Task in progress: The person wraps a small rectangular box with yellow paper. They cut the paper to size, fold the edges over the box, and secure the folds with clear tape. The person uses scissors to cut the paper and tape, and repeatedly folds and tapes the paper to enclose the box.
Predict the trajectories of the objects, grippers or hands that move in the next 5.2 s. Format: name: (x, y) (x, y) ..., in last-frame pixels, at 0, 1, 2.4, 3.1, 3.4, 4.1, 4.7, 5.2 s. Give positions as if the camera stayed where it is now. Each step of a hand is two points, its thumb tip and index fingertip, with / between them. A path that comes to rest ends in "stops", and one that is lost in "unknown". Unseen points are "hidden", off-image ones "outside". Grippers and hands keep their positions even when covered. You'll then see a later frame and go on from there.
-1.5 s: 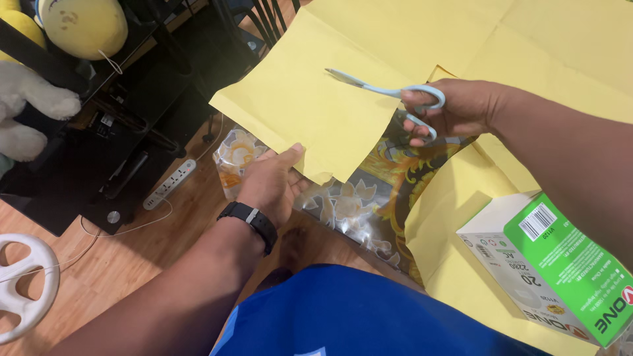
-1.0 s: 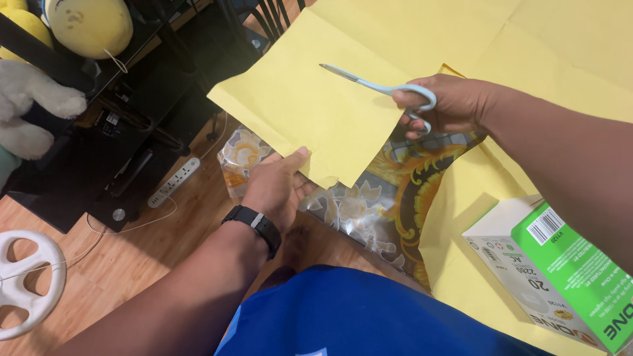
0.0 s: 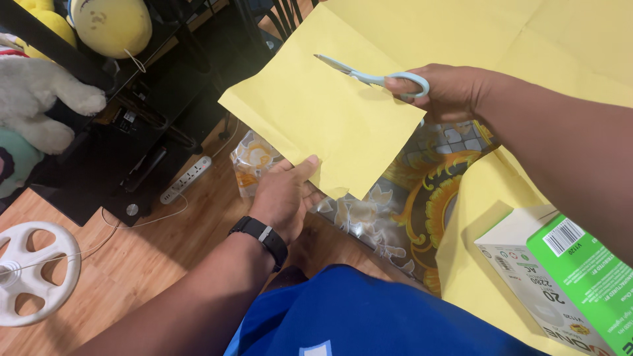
light blue scissors: (378, 80) (362, 70) (349, 68) (565, 85) outside outside stops
small yellow paper piece: (321, 114) (325, 126) (326, 135) (414, 163) (600, 130) outside outside outside
green and white box: (562, 282) (562, 282) (562, 282) (562, 282) (562, 282) (562, 282) outside outside
yellow wrapping sheet: (480, 227) (480, 227) (480, 227) (480, 227) (480, 227) (480, 227) outside (573, 351)
left hand: (312, 156)/(321, 153) (316, 166)/(325, 163) (316, 177)/(325, 175) (370, 143)/(378, 137) (560, 76)/(536, 85) outside outside (518, 334)/(551, 301)
right hand: (389, 80)/(406, 96) (369, 73)/(371, 86) (355, 63)/(359, 81) (566, 93)/(560, 96) outside outside outside outside

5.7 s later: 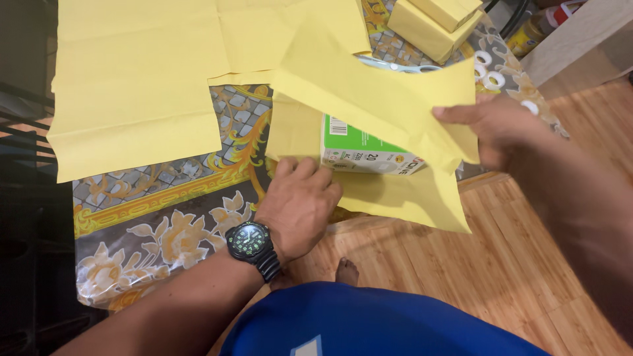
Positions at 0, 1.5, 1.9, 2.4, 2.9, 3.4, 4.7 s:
small yellow paper piece: (376, 99) (380, 133) (376, 141) (376, 138) (378, 137) (382, 138) (377, 139)
yellow wrapping sheet: (386, 193) (399, 207) stops
left hand: (323, 205)/(328, 199) (379, 162)/(375, 114) (379, 155)/(374, 105) (380, 159)/(375, 107) (377, 169)/(375, 107) (375, 170)/(375, 103) (360, 172)/(368, 99)
right hand: (439, 110)/(428, 106) (383, 168)/(384, 99) (383, 174)/(386, 105) (381, 172)/(387, 104) (382, 177)/(388, 108) (397, 185)/(384, 104) (386, 180)/(384, 105)

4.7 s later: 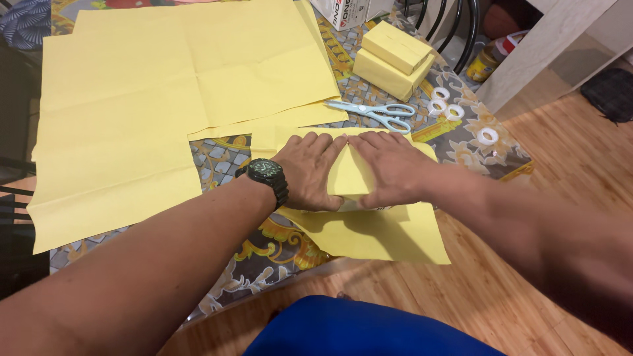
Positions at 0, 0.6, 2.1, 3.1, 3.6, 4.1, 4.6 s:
small yellow paper piece: (351, 170) (359, 169) (368, 171) (351, 171) (346, 171) (344, 172) (335, 168)
left hand: (339, 202)/(339, 135) (338, 203)/(335, 132) (339, 206)/(335, 136) (344, 202)/(335, 135) (311, 141)/(307, 138) (296, 146)/(295, 145) (285, 139)/(273, 154)
right hand: (364, 206)/(354, 138) (380, 208)/(374, 136) (399, 149)/(399, 148) (350, 189)/(348, 133) (351, 186)/(352, 136) (351, 185)/(351, 136) (351, 178)/(349, 131)

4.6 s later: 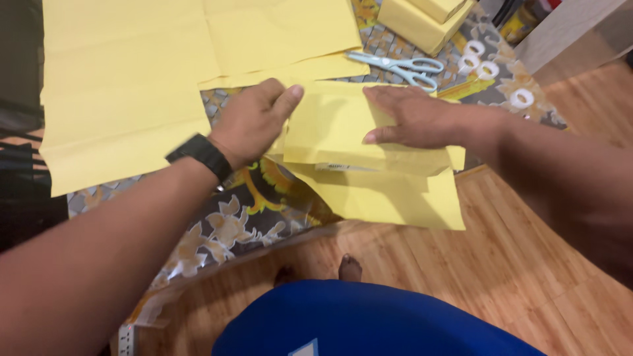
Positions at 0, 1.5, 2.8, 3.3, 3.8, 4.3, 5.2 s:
small yellow paper piece: (351, 129) (352, 128) (376, 126) (390, 127) (388, 127) (389, 133) (393, 128)
yellow wrapping sheet: (381, 193) (389, 194) (376, 168) (394, 169) (393, 170) (389, 179) (394, 172)
left hand: (298, 92)/(284, 110) (350, 208)/(346, 205) (350, 154)/(346, 152) (362, 156)/(360, 148) (362, 155)/(359, 151) (364, 148)/(365, 138) (374, 163)/(368, 154)
right hand: (368, 141)/(368, 88) (368, 142)/(369, 89) (415, 171)/(433, 139) (430, 167)/(434, 162) (438, 159)/(446, 160) (435, 186)/(446, 176) (436, 168)/(447, 169)

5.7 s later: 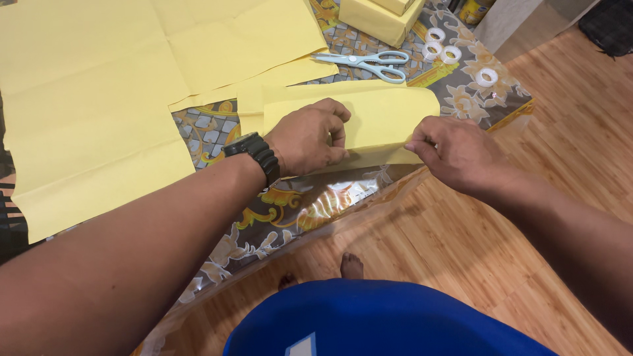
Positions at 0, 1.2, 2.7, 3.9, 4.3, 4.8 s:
small yellow paper piece: (361, 117) (354, 122) (366, 126) (348, 129) (340, 128) (332, 125)
yellow wrapping sheet: (366, 156) (363, 162) (361, 163) (355, 164) stops
left hand: (345, 156)/(333, 153) (344, 155)/(345, 115) (342, 160)/(344, 101) (333, 158)/(322, 106) (328, 157)/(306, 114) (336, 155)/(289, 95)
right hand: (409, 145)/(419, 144) (374, 110)/(387, 90) (352, 96)/(353, 91) (363, 123)/(351, 101) (364, 138)/(352, 100) (365, 136)/(353, 100)

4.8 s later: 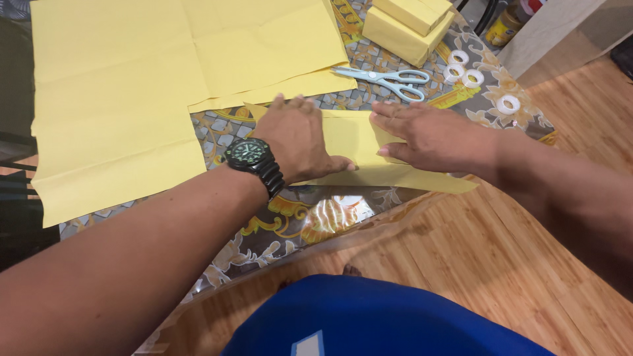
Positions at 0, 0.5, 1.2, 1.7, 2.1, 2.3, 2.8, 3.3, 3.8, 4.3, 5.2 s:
small yellow paper piece: (351, 138) (358, 142) (357, 141) (356, 139) (353, 138) (358, 138) (366, 142) (362, 138) (377, 139) (387, 143) (388, 141)
yellow wrapping sheet: (368, 176) (366, 178) (365, 178) (364, 176) (355, 174) (363, 175) (370, 177) (361, 175) (376, 173) (380, 179) (382, 178)
roll of clear tape: (507, 104) (507, 104) (507, 104) (507, 104) (507, 104) (507, 104) (507, 104) (507, 104) (507, 104) (508, 106) (487, 114)
left hand: (353, 169)/(310, 106) (348, 170)/(321, 143) (348, 170)/(323, 139) (349, 160)/(332, 130) (343, 144)/(338, 90) (346, 169)/(335, 125) (351, 174)/(348, 118) (360, 169)/(349, 110) (361, 168)/(351, 114) (348, 174)/(343, 114) (354, 173)/(347, 113)
right hand: (383, 152)/(373, 116) (375, 176)/(377, 114) (377, 166)/(374, 116) (379, 164)/(374, 116) (379, 163)/(375, 116) (378, 163)/(373, 114) (385, 149)/(373, 110) (384, 164)/(380, 118) (416, 128)/(418, 100) (503, 112)/(522, 95) (505, 111)/(493, 100)

